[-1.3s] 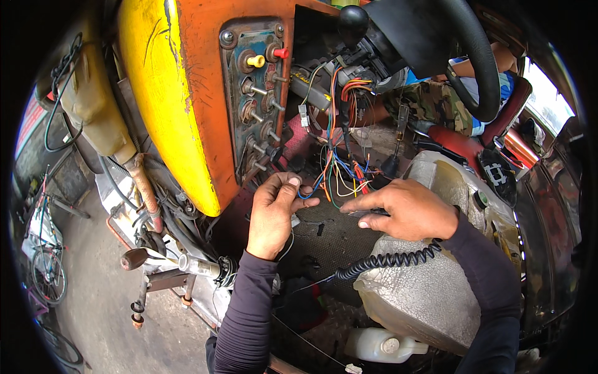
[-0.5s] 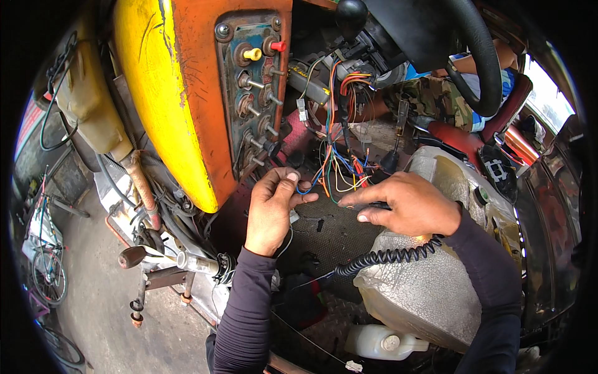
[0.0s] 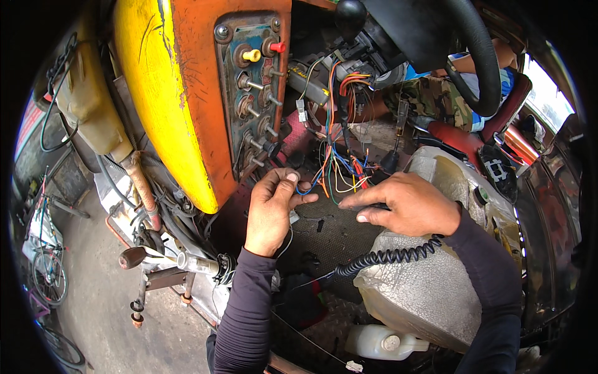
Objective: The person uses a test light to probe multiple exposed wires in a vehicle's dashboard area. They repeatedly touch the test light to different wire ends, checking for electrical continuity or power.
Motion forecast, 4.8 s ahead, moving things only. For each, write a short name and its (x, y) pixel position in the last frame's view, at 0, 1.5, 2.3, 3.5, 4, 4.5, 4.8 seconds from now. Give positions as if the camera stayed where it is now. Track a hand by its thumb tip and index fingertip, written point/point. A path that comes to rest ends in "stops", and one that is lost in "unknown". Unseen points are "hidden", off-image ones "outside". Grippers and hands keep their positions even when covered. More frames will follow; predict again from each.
test light with black coiled cord: (378, 207) (383, 207) (380, 207) (384, 204) (362, 189) (365, 185) (399, 169)
right hand: (363, 221)/(346, 206) (362, 220)/(346, 206) (362, 220)/(346, 205) (367, 217)/(350, 193) (341, 201)/(331, 177) (341, 195)/(330, 180) (383, 188)/(365, 160)

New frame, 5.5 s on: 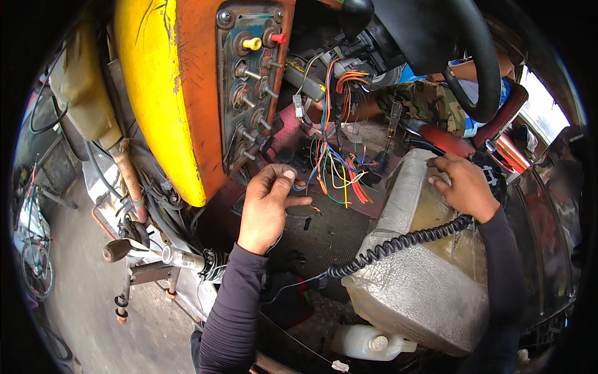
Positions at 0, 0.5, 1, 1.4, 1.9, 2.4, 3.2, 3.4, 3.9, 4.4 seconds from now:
test light with black coiled cord: (447, 180) (455, 202) stops
left hand: (288, 170)/(298, 175) (291, 172)/(301, 175) (296, 174)/(305, 176) (297, 174)/(305, 175) (297, 174)/(305, 175) (298, 173)/(305, 175) (300, 177)/(302, 178) (301, 178)/(303, 179) (300, 180)/(303, 179) (348, 188)/(348, 181)
right hand: (432, 183)/(431, 168) (349, 195)/(338, 176) (385, 190)/(378, 182) (381, 185)/(370, 174) (375, 183)/(368, 176) (376, 182)/(372, 172) (376, 180)/(375, 172) (375, 180)/(375, 173) (372, 183)/(367, 175) (371, 182)/(365, 176)

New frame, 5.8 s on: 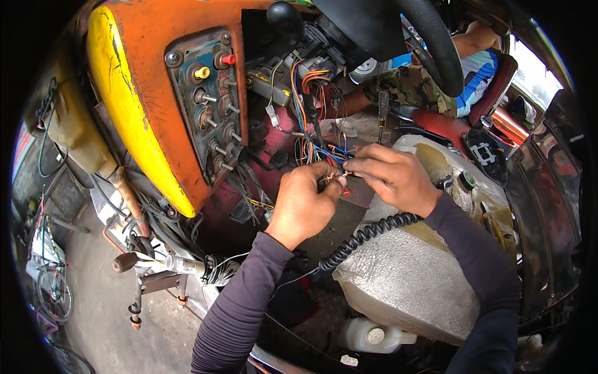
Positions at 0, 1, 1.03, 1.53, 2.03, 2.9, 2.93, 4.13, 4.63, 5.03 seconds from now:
test light with black coiled cord: (445, 184) (441, 187) (441, 187) (439, 188) (380, 196) (387, 200) (386, 200) (392, 210) stops
bundle of multicolored wires: (320, 152) (319, 163) stops
thin white lead wire: (235, 255) (232, 263) (232, 262) (229, 257) (231, 257) (227, 266) stops
left hand: (340, 181)/(337, 180) (271, 193)/(278, 192) (273, 195)/(279, 193) (298, 183)/(298, 168) (307, 179)/(308, 173) (294, 179)/(299, 177) stops
right hand: (362, 179)/(350, 166) (371, 166)/(375, 156) (378, 165)/(384, 153) (416, 166)/(420, 159) (340, 194)/(333, 176) (357, 208)/(342, 187) (355, 208)/(341, 188) (356, 200)/(342, 189) stops

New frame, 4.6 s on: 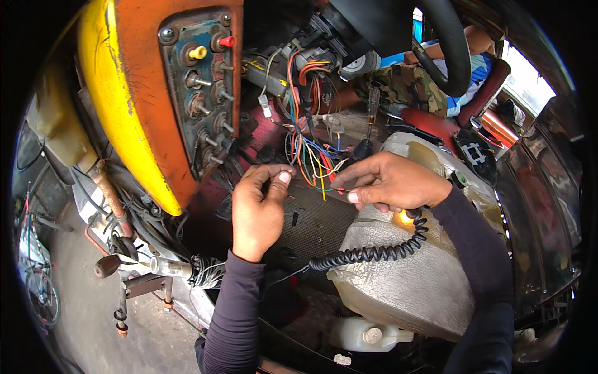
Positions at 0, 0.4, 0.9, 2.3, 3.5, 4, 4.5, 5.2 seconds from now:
test light with black coiled cord: (400, 208) (396, 208) (401, 198) (428, 183) stops
thin white lead wire: (217, 265) (217, 264) (217, 265) (242, 284) (258, 268) (258, 268) (261, 269) (270, 267)
left hand: (285, 174)/(289, 172) (286, 173)/(290, 171) (287, 173)/(291, 171) (296, 204)/(302, 209) (326, 183)/(332, 197) (334, 186)/(338, 196) (334, 186)/(338, 193) (341, 187)/(342, 199)
right hand: (351, 198)/(335, 186) (353, 198)/(336, 186) (370, 198)/(350, 180) (346, 192)/(337, 176) (344, 195)/(344, 187) (345, 190)/(348, 186) (355, 199)/(349, 187) (357, 201)/(349, 188)

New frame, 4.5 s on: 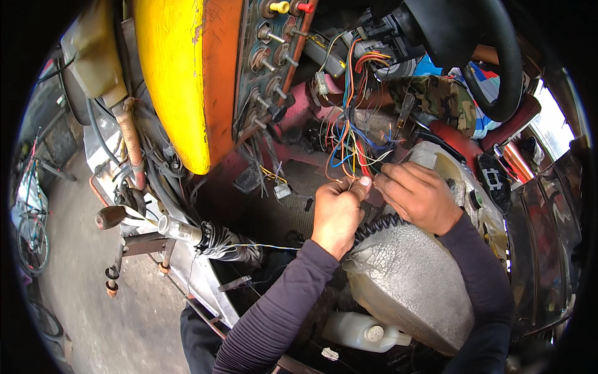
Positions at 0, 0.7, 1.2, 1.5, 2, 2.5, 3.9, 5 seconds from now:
test light with black coiled cord: (455, 195) (455, 195) (451, 188) (460, 195) (472, 152) (448, 5) (386, 192) (380, 190)
bundle of multicolored wires: (352, 150) (359, 153) (352, 151) (347, 147) (348, 144) stops
thin white lead wire: (276, 247) (285, 247) (278, 246) (259, 256) hidden hidden hidden (230, 233)
left hand: (366, 178)/(369, 185) (372, 180)/(371, 192) (364, 182)/(364, 188) (338, 205)/(344, 202) (327, 157)/(335, 139) (329, 161)/(330, 139) (331, 152)/(330, 147) (329, 151)/(333, 151)
right hand: (385, 194)/(382, 181) (384, 197)/(380, 183) (445, 182)/(453, 178) (447, 184)/(456, 192) (427, 154)/(435, 138) (386, 9)/outside (351, 193)/(338, 172) (357, 193)/(338, 173)

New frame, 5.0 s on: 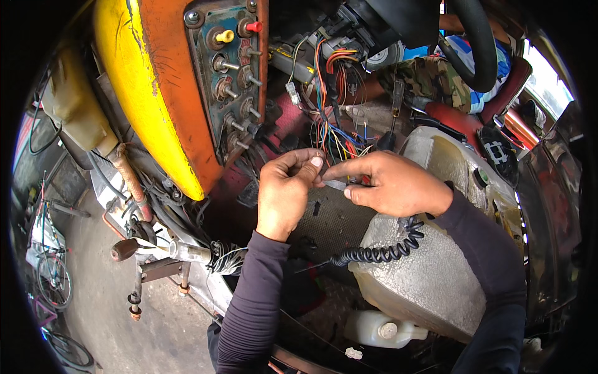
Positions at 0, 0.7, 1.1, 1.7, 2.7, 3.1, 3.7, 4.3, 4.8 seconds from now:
test light with black coiled cord: (364, 190) outside outside (368, 198) (400, 193) (401, 193) (411, 188) (412, 177) (406, 177)
left hand: (317, 157)/(322, 155) (315, 159)/(320, 156) (318, 159)/(323, 155) (311, 154)/(316, 149) (314, 157)/(320, 152) (317, 159)/(322, 155) (321, 151)/(325, 139) (356, 169)/(362, 165) (352, 173)/(357, 165)
right hand: (351, 194)/(329, 177) (327, 7)/outside outside (342, 204)/(331, 174) (372, 191)/(358, 166) (373, 191)/(358, 167) (378, 191)/(358, 161) (384, 171)/(365, 140) (376, 173)/(361, 143)

